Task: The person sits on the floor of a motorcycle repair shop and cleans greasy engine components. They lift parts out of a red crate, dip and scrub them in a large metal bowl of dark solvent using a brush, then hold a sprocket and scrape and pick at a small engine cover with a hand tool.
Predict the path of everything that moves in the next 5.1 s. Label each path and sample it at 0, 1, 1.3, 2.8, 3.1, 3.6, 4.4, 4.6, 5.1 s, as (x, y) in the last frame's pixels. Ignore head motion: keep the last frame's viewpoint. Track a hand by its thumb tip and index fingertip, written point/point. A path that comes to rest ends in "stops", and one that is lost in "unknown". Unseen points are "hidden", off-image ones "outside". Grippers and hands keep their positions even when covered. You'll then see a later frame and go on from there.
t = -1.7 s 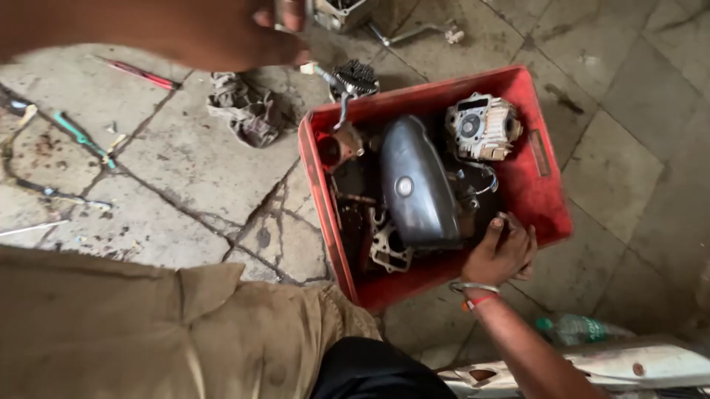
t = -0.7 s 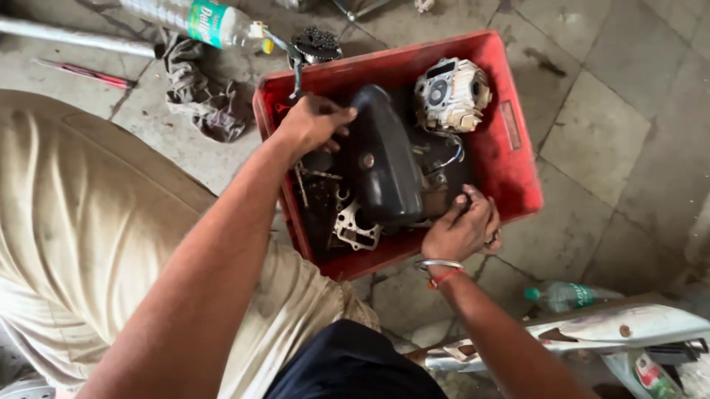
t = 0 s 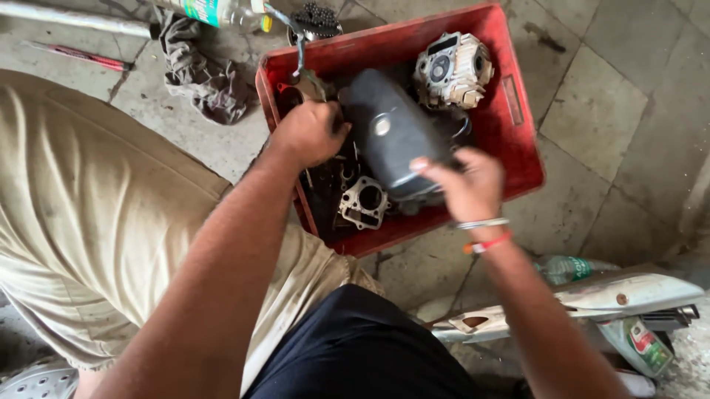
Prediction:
black curved guard cover: (397, 135) (528, 99) (507, 115) stops
small ribbed engine cover: hidden hidden hidden (333, 132) (330, 128) (324, 122) (281, 118) (277, 116) hidden
square metal housing with round recess: hidden (411, 193) (407, 196) (392, 164) (327, 132) (304, 103) (259, 92) (252, 87) (250, 90)
left hand: (347, 126)/(335, 118) (345, 144)/(331, 138) (342, 148)/(328, 143) (333, 139)/(322, 112) (317, 110)/(340, 111) (288, 66)/(301, 77) (265, 62)/(252, 61) (258, 60)/(245, 58) (256, 61)/(246, 61)
right hand: (421, 161)/(429, 158) (539, 152)/(552, 156) (398, 198)/(417, 191) (385, 190)/(403, 144) (318, 162)/(328, 103) (326, 201)/(351, 179) (348, 227)/(325, 212) (359, 212)/(353, 207) (307, 128)/(316, 114)

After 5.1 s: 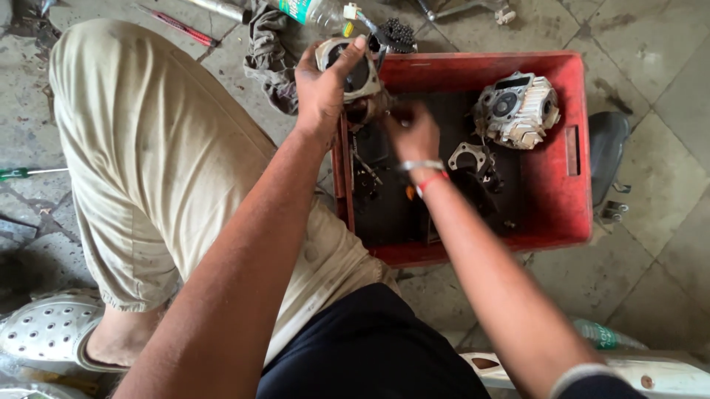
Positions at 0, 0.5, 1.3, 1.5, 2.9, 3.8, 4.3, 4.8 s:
finned cylinder head: (517, 111) (517, 111) (517, 111) (517, 111) (530, 105) (538, 125) (559, 125) (157, 259)
square metal housing with round recess: (347, 69) (342, 67) (347, 66) (367, 77) (413, 103) (417, 98) (414, 52) outside
wired sensor with white connector: (376, 32) (377, 48) (447, 94) (460, 93) hidden outside outside hidden
rusty brown metal plate: (372, 107) (362, 107) (403, 121) (396, 120) hidden hidden hidden hidden
left hand: (359, 44)/(347, 42) (353, 41)/(342, 42) (357, 39)/(345, 37) (379, 54)/(367, 47) (436, 112)/(426, 86) (439, 102)/(422, 77) (431, 26)/(421, 12) outside
right hand: (381, 118)/(393, 107) (372, 98)/(388, 94) (436, 131)/(441, 125) (438, 137)/(439, 124) (516, 145)/(543, 98) (505, 185)/(507, 197) (512, 204)/(502, 217) unknown

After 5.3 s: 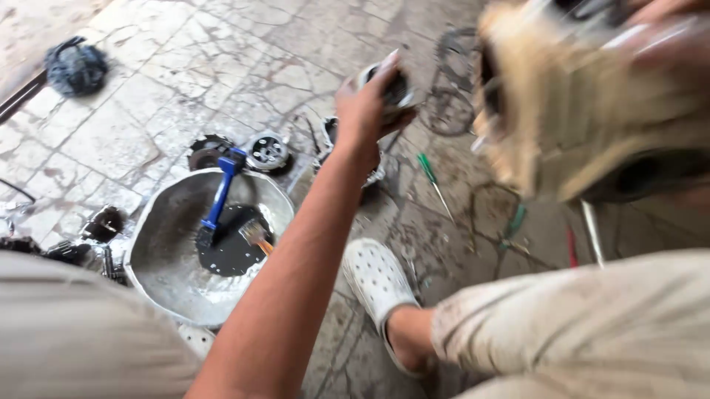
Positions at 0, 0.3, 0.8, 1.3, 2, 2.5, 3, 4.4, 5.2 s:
finned cylinder head: (509, 321) (343, 128) (331, 192) (301, 177) (297, 147) (295, 160) (287, 145) stops
small ribbed engine cover: hidden hidden (294, 137) (248, 173) (247, 178) (248, 181) hidden hidden hidden
square metal housing with round recess: (386, 89) (318, 109) (279, 115) (233, 154) (233, 162) (236, 164) (247, 165) (280, 173) (275, 175)
wired sensor with white connector: hidden hidden (319, 124) (289, 139) (305, 139) (314, 139) (318, 131) stops
engine side casing with stator and chain: (380, 163) (380, 163) (380, 163) (380, 163) (335, 108) (292, 98) stops
small ring seal: hidden hidden hidden hidden hidden hidden hidden (307, 167) (381, 141)
left hand: (398, 60)/(392, 70) (315, 86)/(317, 98) (277, 93)/(283, 102) (230, 132)/(236, 140) (228, 142)/(234, 151) (232, 142)/(236, 152) (241, 145)/(246, 154) (258, 154)/(280, 158) (252, 156)/(273, 160)

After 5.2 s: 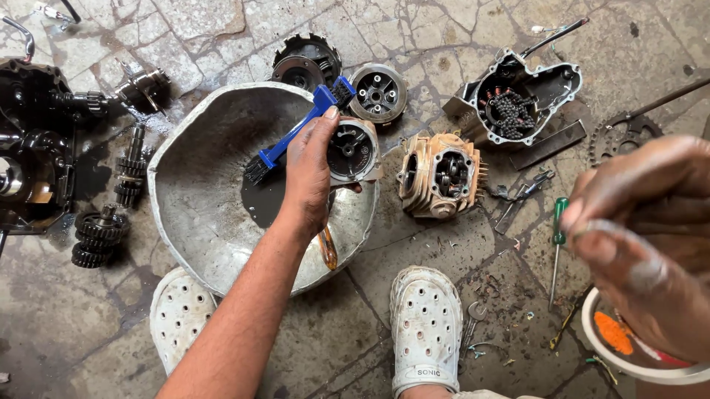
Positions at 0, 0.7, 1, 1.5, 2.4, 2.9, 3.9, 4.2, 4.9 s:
small ribbed engine cover: hidden hidden hidden hidden (357, 157) (382, 188) (394, 193) (393, 187) (376, 178)
square metal housing with round recess: (349, 150) (348, 148) (349, 149) (375, 173) (516, 237) hidden hidden hidden (517, 240)
small ring seal: (593, 231) (608, 186) (628, 151) hidden hidden hidden hidden hidden hidden
left hand: (330, 111)/(353, 125) (329, 110)/(351, 122) (330, 111)/(353, 123) (345, 124)/(375, 138) (336, 123)/(373, 122) (379, 154)/(411, 164) (393, 156)/(416, 179) (388, 148)/(422, 164) (364, 140)/(404, 148)
right hand: (579, 223)/(588, 202) (614, 200)/(609, 189) (617, 159)/(621, 157) (385, 210)/(385, 130) (520, 265)/(522, 217) (420, 184)/(422, 155) (420, 173)/(420, 161) (427, 176)/(432, 166) (586, 208)/(590, 194)

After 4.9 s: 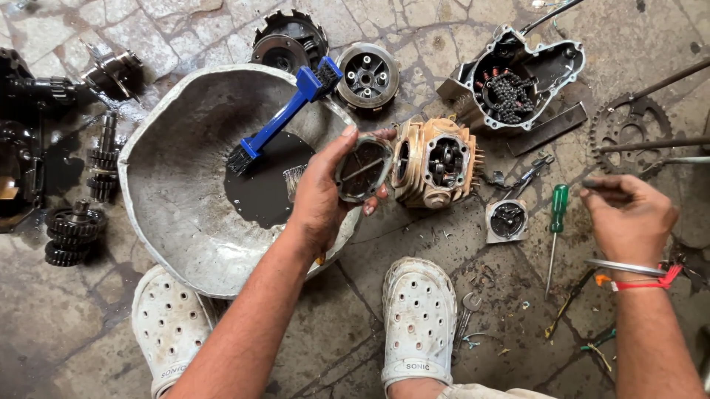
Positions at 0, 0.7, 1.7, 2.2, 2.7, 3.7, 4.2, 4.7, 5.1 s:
small ribbed engine cover: (364, 168) (365, 162) (373, 149) (378, 141) (372, 168) (361, 159) (359, 163) (370, 176) (380, 193)
red-handled scraper blade: hidden outside outside (700, 367) (603, 195) (452, 235) (411, 242) (518, 204) (447, 165)
right hand: (585, 191)/(589, 178) (469, 316)/(487, 320) outside (680, 370)/(693, 374) (606, 220)/(587, 203) (472, 247)/(440, 223) (426, 251)/(423, 261) (528, 227)/(513, 214) (480, 171)/(456, 145)

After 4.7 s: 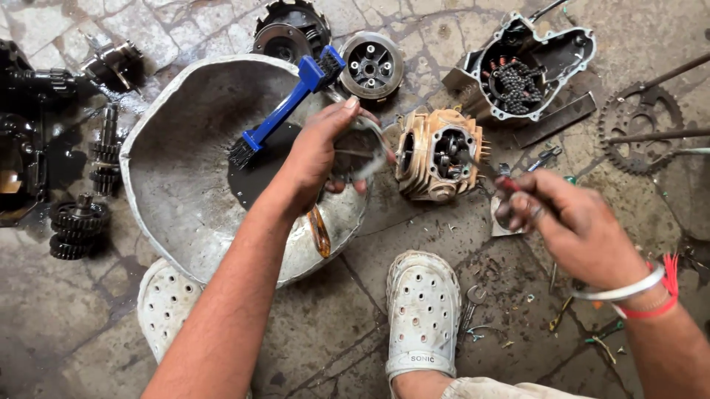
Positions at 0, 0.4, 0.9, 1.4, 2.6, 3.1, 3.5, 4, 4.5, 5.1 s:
small ribbed engine cover: (357, 153) (366, 168) (369, 171) (368, 172) (371, 173) (374, 174) (376, 172) (374, 176) (379, 179) (373, 179)
red-handled scraper blade: (501, 181) (430, 137) (428, 147) (422, 157) (414, 181) (419, 162) (414, 159) (414, 168) (413, 171) (411, 174)
left hand: (352, 103)/(375, 121) (373, 115)/(390, 144) (384, 108)/(399, 150) (388, 127)/(400, 158) (387, 121)/(396, 153) (391, 124)/(398, 156) (389, 122)/(400, 151) (391, 125)/(397, 154) (396, 131)/(396, 158) (390, 129)/(397, 157)
right hand: (512, 204)/(498, 192) (464, 146)/(440, 119) (457, 156)/(428, 134) (451, 175)/(421, 149) (433, 191)/(413, 165) (444, 176)/(425, 152) (434, 178)/(425, 152) (433, 183)/(424, 156) (430, 185)/(419, 160) (428, 186)/(414, 163)

